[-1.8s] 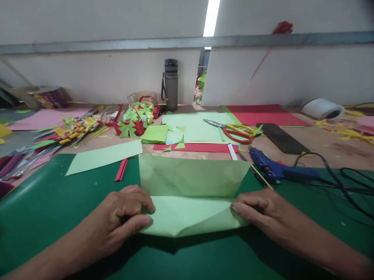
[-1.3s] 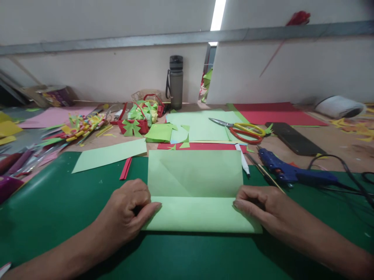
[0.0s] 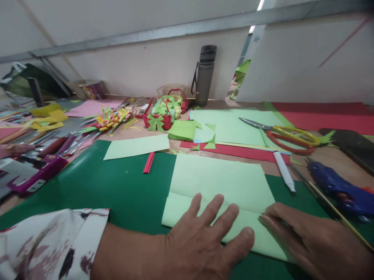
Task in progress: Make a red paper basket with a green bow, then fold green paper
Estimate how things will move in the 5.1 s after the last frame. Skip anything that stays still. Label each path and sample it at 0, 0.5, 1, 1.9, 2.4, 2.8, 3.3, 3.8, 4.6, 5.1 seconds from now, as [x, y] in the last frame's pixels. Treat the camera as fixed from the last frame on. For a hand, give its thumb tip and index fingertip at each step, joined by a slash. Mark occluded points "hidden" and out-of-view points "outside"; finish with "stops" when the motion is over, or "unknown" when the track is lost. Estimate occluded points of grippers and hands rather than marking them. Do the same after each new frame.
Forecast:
left hand: outside/[252, 232] outside/[249, 228] outside/[250, 228] outside/[250, 236] outside/[251, 236] outside/[250, 233] outside/[250, 229] outside/[250, 233] outside/[252, 234] outside/[253, 247]

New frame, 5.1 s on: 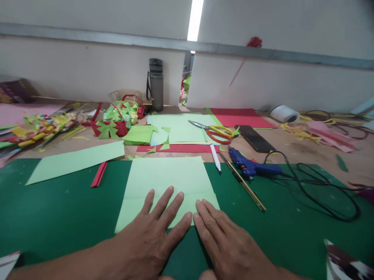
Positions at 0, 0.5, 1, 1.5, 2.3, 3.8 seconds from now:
left hand: outside/[194, 218] outside/[152, 210] outside/[159, 216] outside/[178, 230] outside/[175, 230] [178, 229]/[164, 246]
right hand: [192, 270]/[193, 217] [200, 258]/[190, 216] [194, 265]/[191, 218] [221, 231]/[211, 220] [187, 230]/[202, 234] [188, 217]/[189, 218]

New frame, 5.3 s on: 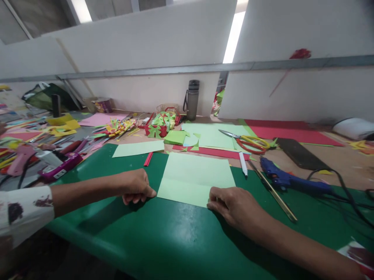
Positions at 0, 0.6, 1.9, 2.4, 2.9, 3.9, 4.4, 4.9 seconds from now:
light green folded paper sheet: [196, 178] [197, 180] [198, 158] [194, 208] [196, 203] [199, 191] [202, 197] [201, 193]
left hand: [157, 195]/[142, 200] [192, 211]/[199, 206] [188, 159]/[193, 157] [195, 173]/[205, 170] [177, 224]/[187, 220] [189, 213]/[187, 219] [183, 210]/[179, 213] unknown
right hand: [212, 203]/[214, 208] [232, 177]/[229, 183] [217, 197]/[213, 192] [221, 222]/[218, 204] [221, 208]/[218, 195] [215, 238]/[210, 214] unknown

